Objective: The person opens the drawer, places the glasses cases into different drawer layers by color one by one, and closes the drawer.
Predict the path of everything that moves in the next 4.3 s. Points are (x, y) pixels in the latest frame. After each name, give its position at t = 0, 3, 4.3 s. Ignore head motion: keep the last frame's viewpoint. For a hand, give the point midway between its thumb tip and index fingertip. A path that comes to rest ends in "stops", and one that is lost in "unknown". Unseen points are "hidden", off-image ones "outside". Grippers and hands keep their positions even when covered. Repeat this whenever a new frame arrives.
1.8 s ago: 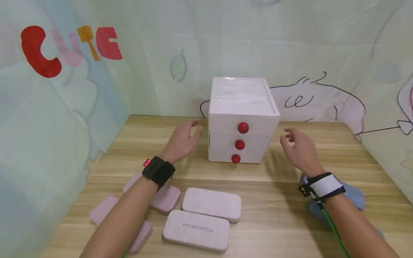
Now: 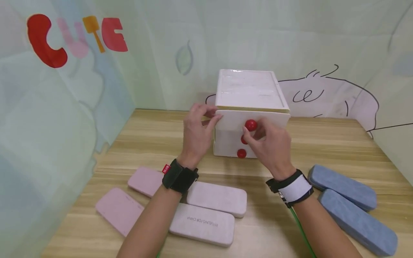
white drawer with red knob: (251, 120) (255, 120) (253, 130)
left hand: (213, 113) (244, 138) (213, 131)
right hand: (241, 129) (246, 142) (243, 149)

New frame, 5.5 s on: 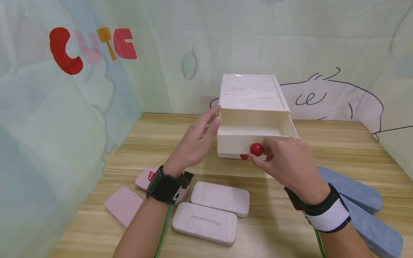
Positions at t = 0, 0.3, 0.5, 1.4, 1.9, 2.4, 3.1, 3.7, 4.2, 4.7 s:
white drawer with red knob: (256, 134) (256, 135) (256, 136) (257, 138) (257, 139) (258, 140) (259, 144) stops
pink glasses case: (147, 181) (147, 181) (147, 181) (147, 181) (147, 181) (147, 181) (173, 184) (173, 163) (191, 129) (230, 114)
left hand: (213, 113) (212, 109) (211, 108) (211, 110) (198, 134) (165, 184) (164, 187) (164, 166) (174, 135) (216, 120)
right hand: (249, 157) (250, 159) (250, 160) (253, 166) (253, 168) (254, 171) (254, 175) stops

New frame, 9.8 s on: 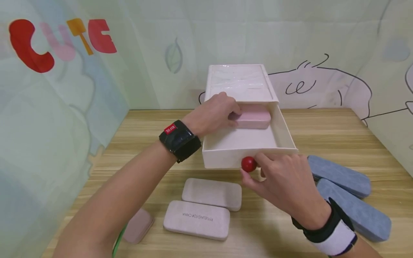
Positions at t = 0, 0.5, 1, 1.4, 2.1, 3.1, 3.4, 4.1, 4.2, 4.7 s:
pink glasses case: (137, 225) (137, 225) (137, 225) (137, 225) (137, 225) (124, 218) (125, 217) (126, 214) (127, 210) (127, 184)
left hand: (230, 124) (222, 115) (193, 126) (165, 148) (144, 181) (118, 214) (119, 214) (124, 212) (126, 207) (137, 178)

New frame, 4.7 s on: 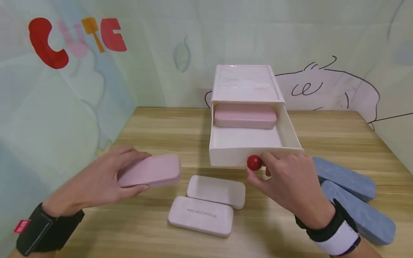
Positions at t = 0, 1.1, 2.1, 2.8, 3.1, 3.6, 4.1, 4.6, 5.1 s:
white drawer with red knob: (254, 138) (254, 139) (253, 140) (254, 147) stops
pink glasses case: (145, 172) (184, 127) (245, 114) (260, 126) (257, 133) (258, 136) (258, 135) (252, 131) (252, 131)
left hand: (145, 172) (176, 130) (232, 117) (248, 131) (243, 138) (243, 139) (241, 132) (208, 96) (210, 97)

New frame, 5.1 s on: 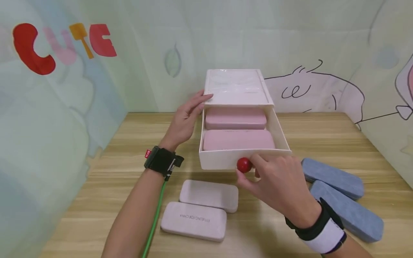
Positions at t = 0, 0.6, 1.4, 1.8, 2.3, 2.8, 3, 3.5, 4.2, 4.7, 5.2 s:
white drawer with red knob: (244, 152) (244, 149) (243, 145) (243, 145) (243, 142) (243, 140) (243, 139) (242, 138) (242, 135) (242, 133) (242, 131)
right hand: (239, 170) (239, 167) (238, 164) (238, 162) (237, 160) (236, 157) (236, 156) (236, 155) (235, 152) (235, 149) (233, 147)

